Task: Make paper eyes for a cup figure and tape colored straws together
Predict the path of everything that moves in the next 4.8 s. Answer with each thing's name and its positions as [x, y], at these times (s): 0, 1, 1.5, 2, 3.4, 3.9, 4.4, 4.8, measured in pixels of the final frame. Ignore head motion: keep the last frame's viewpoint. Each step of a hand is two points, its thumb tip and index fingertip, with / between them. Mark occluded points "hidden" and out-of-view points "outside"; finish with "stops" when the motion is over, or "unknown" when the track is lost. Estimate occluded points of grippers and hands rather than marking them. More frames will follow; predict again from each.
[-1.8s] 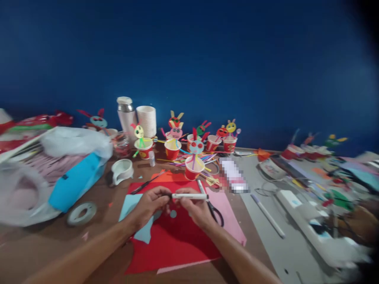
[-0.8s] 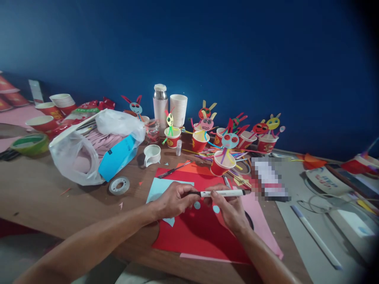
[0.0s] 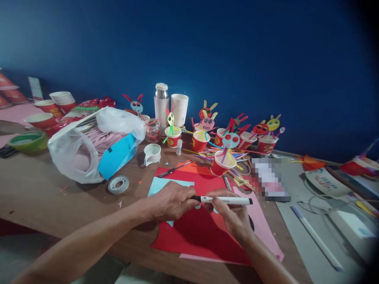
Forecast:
white marker pen: [226, 200] [233, 220] [235, 220] [234, 214] [238, 216] [228, 203] [229, 205] [234, 213]
left hand: [198, 202]/[193, 206] [206, 212]/[196, 220] [210, 209]/[200, 224] [208, 203]/[197, 214] [206, 202]/[195, 218] [201, 192]/[197, 216] [197, 186]/[200, 214] [206, 204]/[196, 221]
right hand: [214, 199]/[207, 201] [206, 208]/[216, 226] unknown

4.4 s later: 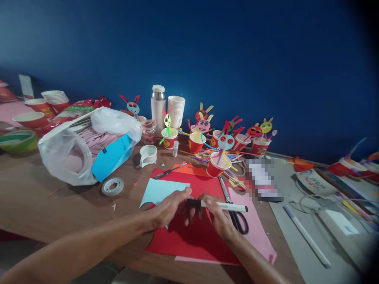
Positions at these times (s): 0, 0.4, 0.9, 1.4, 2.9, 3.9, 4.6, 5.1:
white marker pen: [224, 206] [229, 214] [250, 200] [231, 194] [213, 202] [202, 208] [200, 209] [199, 209]
black marker cap: [194, 203] [193, 195] [191, 184] [162, 183] [148, 187] [137, 192] [134, 187] [134, 187]
left hand: [192, 187]/[195, 215] [201, 205]/[191, 222] [189, 184]/[188, 194] [163, 186]/[169, 183] [144, 188]/[152, 187] [136, 195]/[145, 192] [178, 210]/[181, 202] [174, 207]/[178, 202]
right hand: [206, 198]/[201, 216] [201, 205]/[206, 222] [232, 186]/[224, 200] [212, 187]/[212, 189] [206, 197]/[200, 191] [197, 209]/[189, 199] [203, 213]/[188, 199] [202, 213]/[186, 200]

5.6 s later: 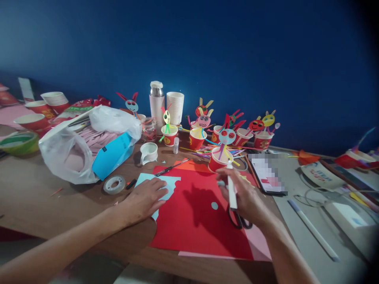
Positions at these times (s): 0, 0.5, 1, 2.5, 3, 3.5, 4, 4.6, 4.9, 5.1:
white marker pen: [232, 186] [235, 186] [234, 187] [224, 194] [223, 196] [212, 203] [217, 219] [217, 214] stops
small light blue paper circle: [221, 184] [224, 182] [223, 181] [215, 192] [209, 196] [200, 203] stops
small light blue paper circle: [214, 206] [214, 206] [214, 206] hidden [192, 199] [190, 200] stops
left hand: [164, 200]/[167, 196] [175, 255]/[187, 226] [166, 257]/[183, 232] [209, 213]/[214, 208] [192, 197]/[196, 198] [194, 204]/[193, 207] [204, 235]/[199, 212] [202, 227]/[196, 213] [202, 225]/[196, 211] [201, 223]/[195, 211]
right hand: [224, 188]/[217, 173] [225, 186]/[221, 171] [223, 185]/[220, 168] [221, 199]/[211, 181] [211, 198]/[207, 181] [209, 205]/[200, 189] [214, 212]/[200, 206] [215, 210]/[203, 204] [214, 210]/[207, 208] [213, 210]/[206, 208]

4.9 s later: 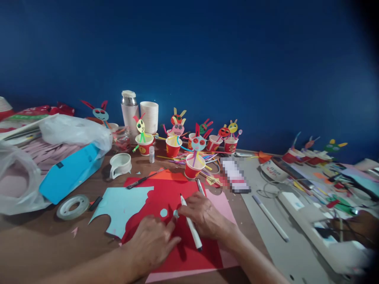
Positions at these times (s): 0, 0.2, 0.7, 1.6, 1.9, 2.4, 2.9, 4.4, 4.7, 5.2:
white marker pen: [191, 223] [190, 223] [190, 221] [199, 213] [211, 198] [197, 202] [197, 203] [197, 206] stops
right hand: [189, 217]/[183, 217] [188, 217]/[182, 217] [188, 217]/[181, 215] [189, 209]/[180, 198] [203, 190]/[191, 186] [182, 200]/[185, 201] [182, 205]/[186, 211] [182, 207]/[185, 212] stops

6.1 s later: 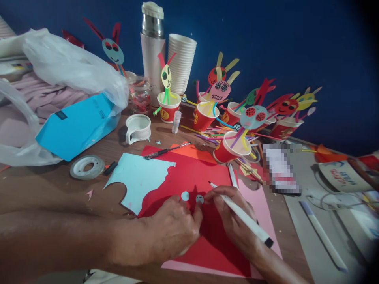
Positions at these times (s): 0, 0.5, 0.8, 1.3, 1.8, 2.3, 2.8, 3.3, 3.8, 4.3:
white marker pen: [241, 214] [231, 222] [231, 220] [235, 204] [233, 207] [233, 209] [235, 210] [234, 210] [234, 211] [238, 210]
left hand: [194, 227]/[197, 207] [187, 228]/[197, 211] [184, 229]/[192, 216] [187, 228]/[196, 211] [189, 229]/[195, 214] [192, 229]/[199, 209] [191, 230]/[198, 209] [188, 228]/[197, 212] [190, 228]/[199, 209] [188, 230]/[197, 213]
right hand: [217, 198]/[213, 196] [213, 203]/[205, 198] [213, 203]/[207, 196] [216, 196]/[217, 200] [214, 198]/[218, 205] [213, 199]/[218, 206] [214, 200]/[219, 207] [215, 201]/[220, 207] stops

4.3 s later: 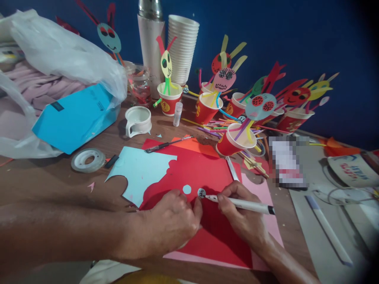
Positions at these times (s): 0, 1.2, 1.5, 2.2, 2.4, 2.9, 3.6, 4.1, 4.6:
white marker pen: [241, 204] [245, 203] [240, 203] [250, 199] [240, 194] [219, 204] [228, 214] [235, 197] [265, 193]
small light blue paper circle: [201, 193] [202, 194] [202, 193] [202, 193] [202, 193] [201, 197] [203, 199] [213, 182] [214, 181]
left hand: [189, 222]/[198, 206] [190, 222]/[199, 204] [189, 221]/[199, 205] [194, 222]/[200, 200] [196, 224]/[200, 203] [200, 225]/[199, 205] [177, 206]/[184, 195] [173, 205]/[185, 192] [194, 198]/[196, 193]
right hand: [219, 194]/[223, 201] [222, 193]/[225, 199] [217, 194]/[222, 200] [231, 188]/[229, 185] [226, 190]/[220, 177] [214, 203]/[203, 191] [224, 208]/[210, 204] [234, 192]/[219, 186] [250, 185]/[233, 174]

